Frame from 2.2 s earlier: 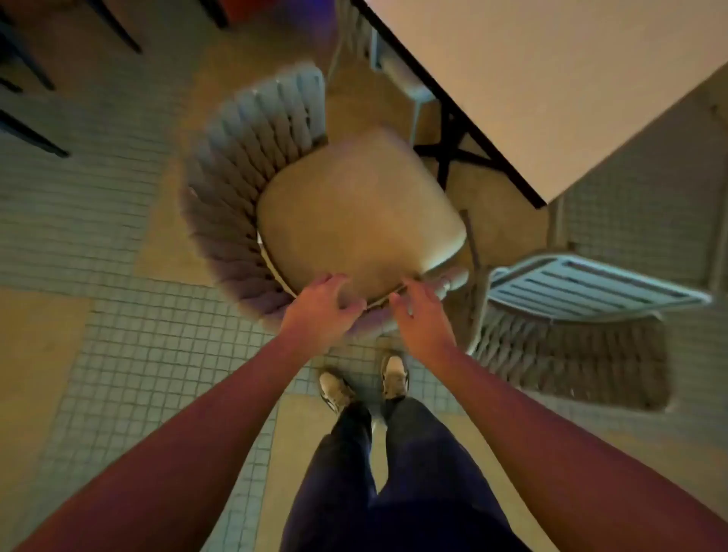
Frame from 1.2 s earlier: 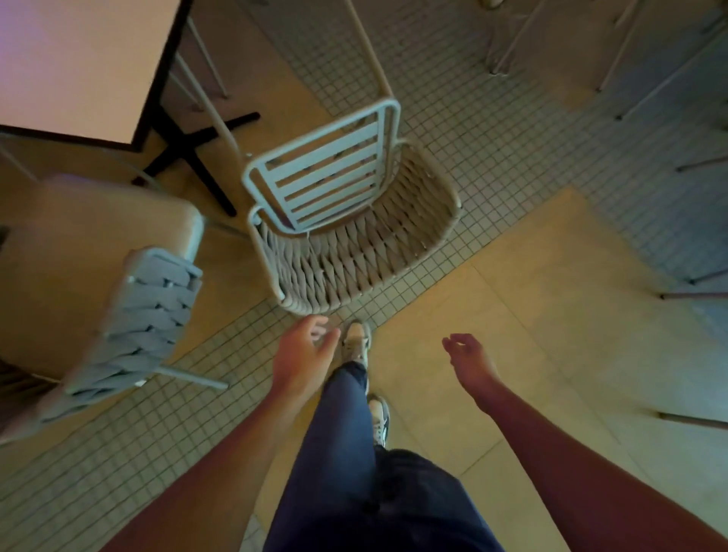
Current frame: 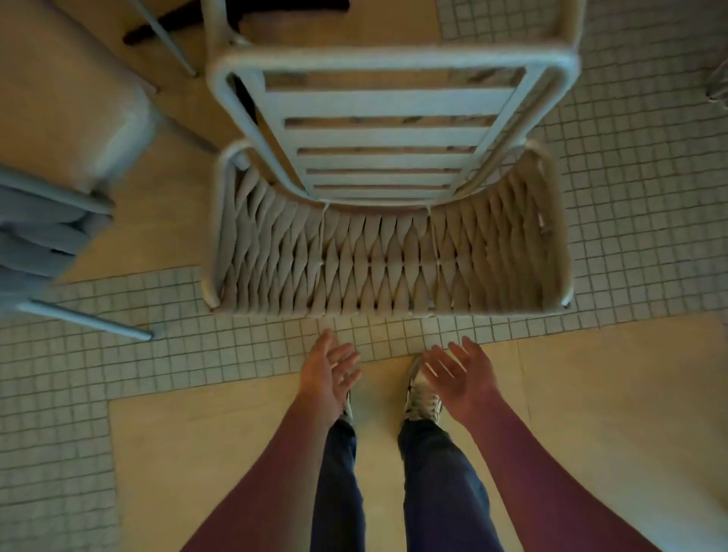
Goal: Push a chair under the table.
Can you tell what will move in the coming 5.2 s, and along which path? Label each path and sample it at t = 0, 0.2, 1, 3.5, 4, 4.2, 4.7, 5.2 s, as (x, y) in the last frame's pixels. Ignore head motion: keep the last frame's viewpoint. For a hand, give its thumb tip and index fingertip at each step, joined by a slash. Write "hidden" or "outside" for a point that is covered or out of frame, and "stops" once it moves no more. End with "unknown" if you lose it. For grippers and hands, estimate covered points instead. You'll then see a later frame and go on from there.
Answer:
woven chair with bare slatted seat: (384, 176) (384, 176) (375, 221) (505, 70) (536, 45) (548, 36) (576, 15) outside
left hand: (333, 335)/(343, 340) (324, 323)/(335, 329) (320, 316)/(312, 316) (254, 231)/(213, 270) unknown
right hand: (457, 341)/(441, 344) (441, 323)/(433, 328) (452, 313)/(457, 313) (706, 267)/(678, 304) unknown

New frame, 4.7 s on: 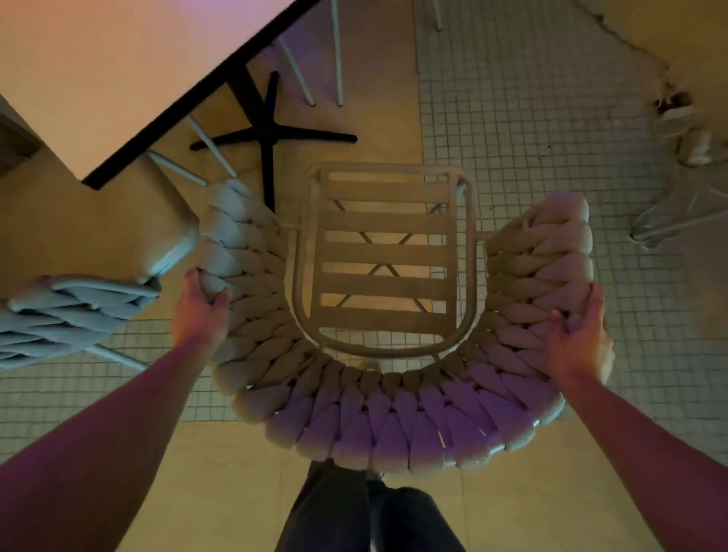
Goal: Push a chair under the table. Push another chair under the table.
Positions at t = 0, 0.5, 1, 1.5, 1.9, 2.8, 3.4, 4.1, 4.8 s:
woven chair with bare slatted seat: (384, 287) (390, 288) (384, 260) (392, 229) (386, 209) (392, 205) (395, 203) (380, 194) (380, 194)
left hand: (227, 290)/(202, 273) (249, 339)/(217, 335) (272, 334)/(250, 343) (307, 301)/(283, 313) (310, 274)/(287, 288) (326, 268)/(303, 281) (334, 265)/(311, 278) (387, 157)/(354, 168) outside
right hand: (555, 313)/(599, 284) (573, 273)/(603, 237) (549, 177)/(565, 139) (542, 107)/(549, 69) (521, 72)/(525, 35) (526, 60)/(528, 23) (531, 52)/(531, 16) (544, 51)/(552, 27) outside

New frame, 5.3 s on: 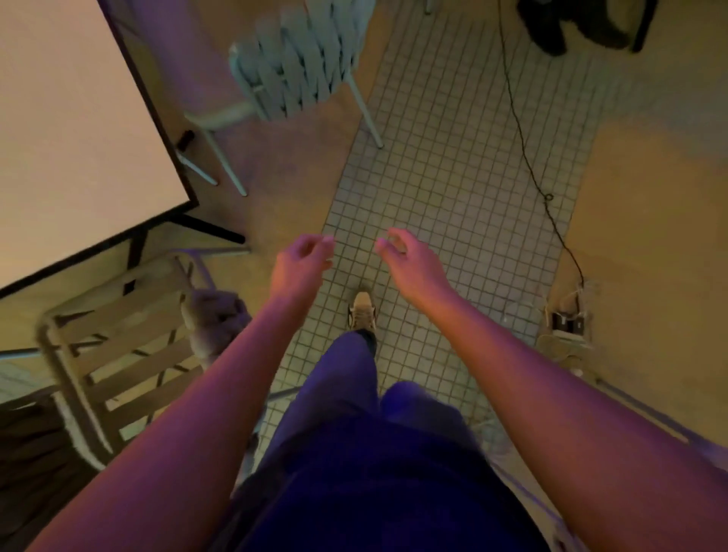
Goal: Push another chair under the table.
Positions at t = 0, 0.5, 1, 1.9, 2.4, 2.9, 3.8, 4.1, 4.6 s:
woven chair with seat cushion: (290, 63) (290, 63) (290, 63) (290, 63) (290, 63) (277, 48) (301, 86) (302, 85) (301, 77)
left hand: (331, 238)/(335, 244) (398, 40)/(387, 55) outside outside outside outside/(333, 20) (337, 70)/(343, 95) (339, 73)/(345, 104) (341, 66)/(346, 97)
right hand: (375, 238)/(386, 229) (431, 36)/(429, 41) outside outside outside outside outside stops

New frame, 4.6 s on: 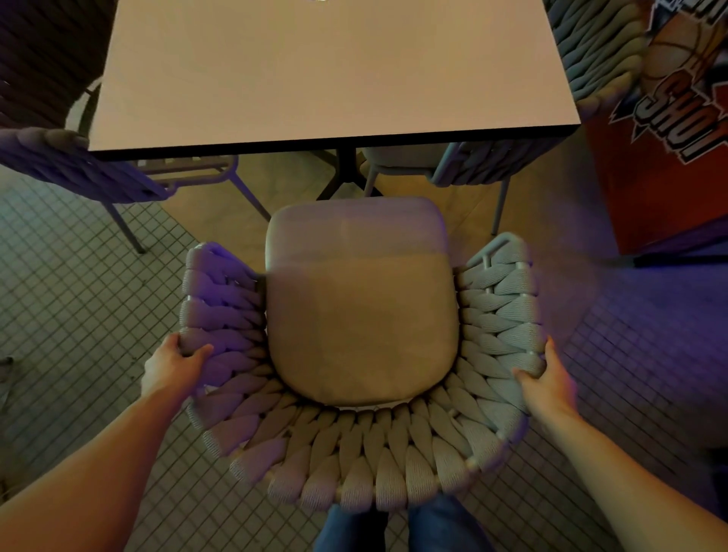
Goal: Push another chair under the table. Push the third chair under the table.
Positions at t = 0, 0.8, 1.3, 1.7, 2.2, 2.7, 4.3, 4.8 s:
woven chair with seat cushion: (364, 332) (371, 312) (371, 312) (371, 312) hidden hidden hidden hidden
left hand: (213, 345)/(191, 340) (216, 370)/(199, 355) outside outside outside outside outside outside
right hand: (512, 367)/(549, 340) (397, 347)/(404, 333) (122, 309)/(142, 298) outside outside outside outside outside

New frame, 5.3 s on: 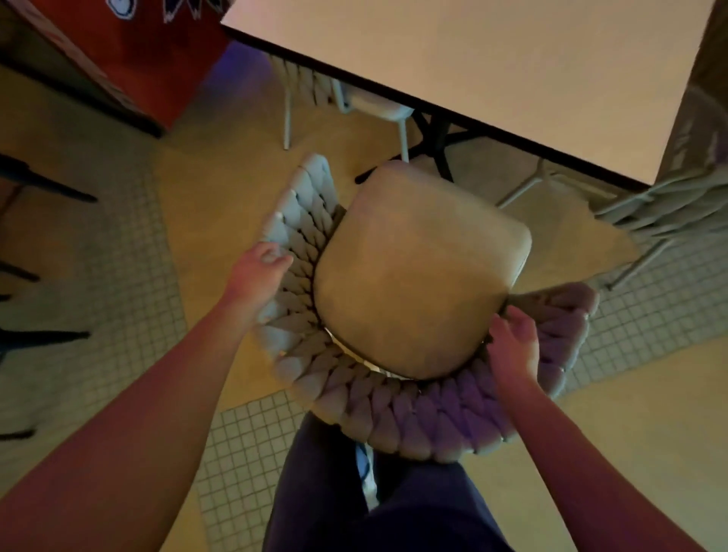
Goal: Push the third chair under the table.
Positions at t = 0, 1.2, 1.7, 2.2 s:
woven chair with seat cushion: (412, 296) (347, 269) (354, 262) (356, 251)
left hand: (289, 254)/(281, 250) (232, 190)/(214, 188) (239, 180)/(223, 177) (243, 173)/(226, 171)

